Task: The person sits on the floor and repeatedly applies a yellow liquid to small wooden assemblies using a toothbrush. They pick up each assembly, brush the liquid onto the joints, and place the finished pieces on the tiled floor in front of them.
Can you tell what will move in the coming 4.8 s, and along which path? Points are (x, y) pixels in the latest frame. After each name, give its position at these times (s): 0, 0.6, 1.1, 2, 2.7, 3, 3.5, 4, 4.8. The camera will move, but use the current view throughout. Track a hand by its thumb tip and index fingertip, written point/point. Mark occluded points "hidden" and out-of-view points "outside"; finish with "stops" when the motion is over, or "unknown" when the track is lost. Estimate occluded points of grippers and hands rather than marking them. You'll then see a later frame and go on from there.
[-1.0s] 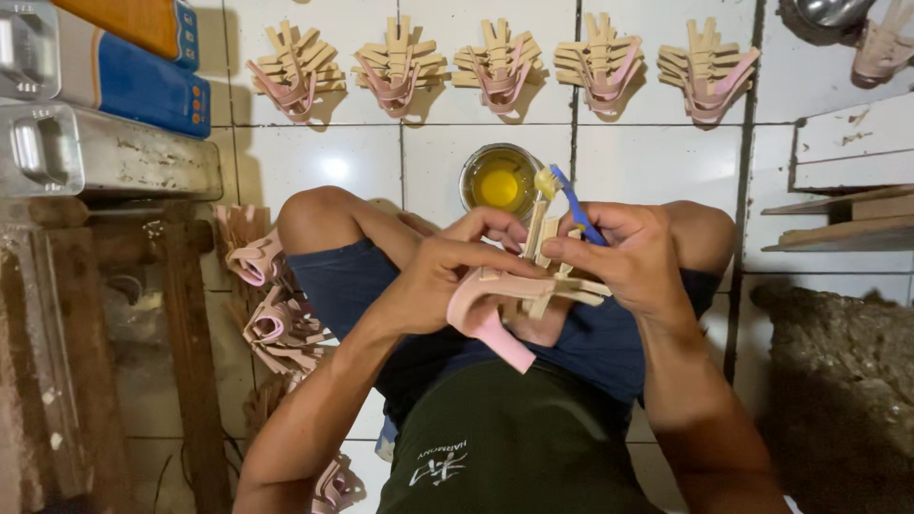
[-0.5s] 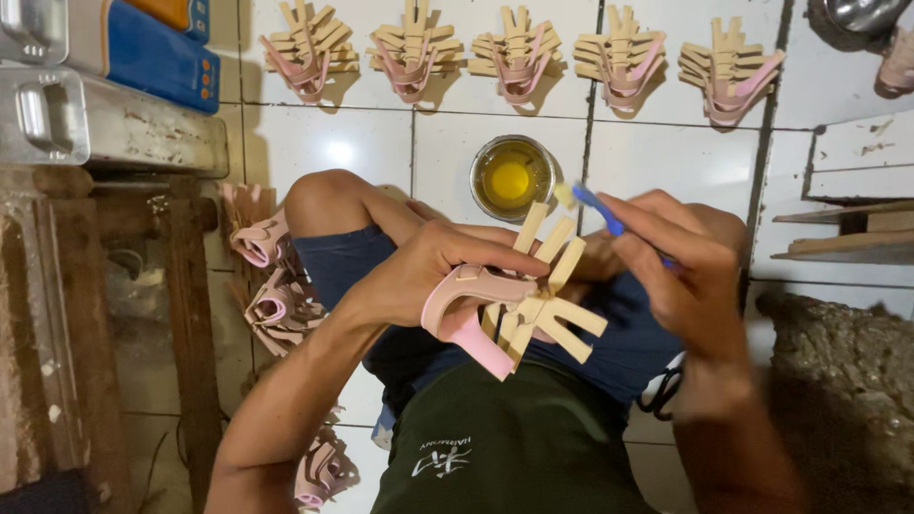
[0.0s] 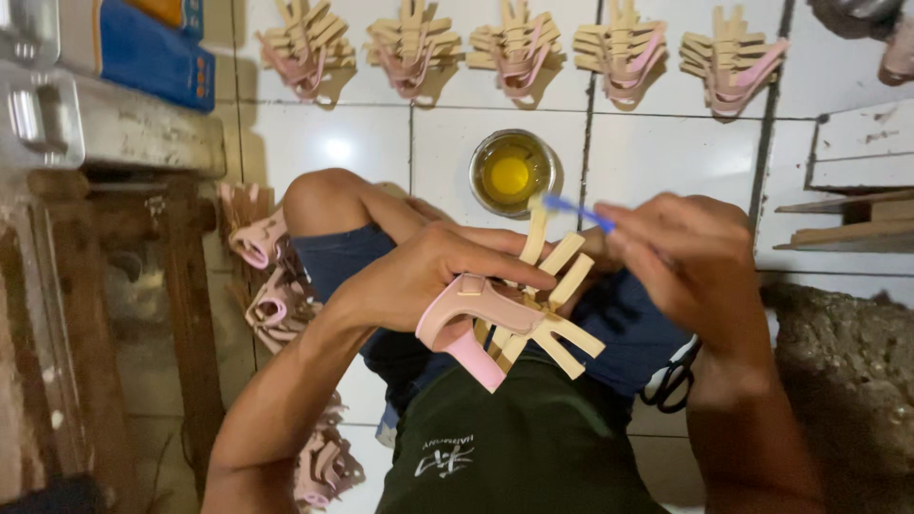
pink and beige strappy sandal upper: (510, 310) (506, 286) (500, 270) (526, 253) (510, 264) (513, 268) (502, 257) (509, 266) (514, 251)
blue toothbrush: (606, 226) (636, 234) (632, 231) (681, 219) (629, 204) (625, 208) (656, 206) (623, 218) (628, 212)
left hand: (479, 327)/(545, 279) (485, 317)/(535, 249) (494, 284)/(535, 233) (526, 260)/(550, 221) (519, 254)/(529, 216) (526, 255)/(535, 216) (517, 248)/(527, 208) (517, 257)/(534, 220) (535, 252)/(548, 219)
right hand: (623, 236)/(604, 218) (649, 232)/(636, 215) (638, 242)/(634, 213) (623, 247)/(626, 207) (637, 221)/(624, 187) (634, 220)/(622, 191) (664, 208)/(653, 185) (634, 222)/(621, 197) (590, 221)/(595, 218)

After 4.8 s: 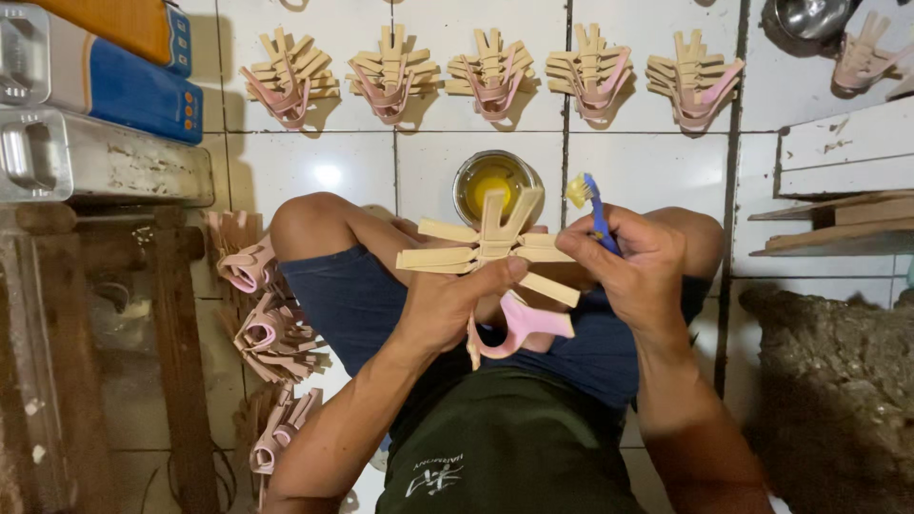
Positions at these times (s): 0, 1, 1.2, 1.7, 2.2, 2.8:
pink and beige strappy sandal upper: (494, 267) (458, 240) (459, 231) (452, 237) (446, 232) (373, 241)
blue toothbrush: (601, 226) (611, 188) (610, 216) (641, 192) (574, 234) (506, 194)
left hand: (513, 266)/(525, 234) (471, 230)/(475, 179) (470, 217)/(471, 166) (466, 224)/(474, 170) (465, 217)/(464, 161) (412, 254)/(406, 219)
right hand: (566, 235)/(571, 232) (625, 211)/(617, 187) (618, 232)/(616, 208) (649, 220)/(650, 189) (584, 241)/(579, 221) (505, 194)/(510, 191)

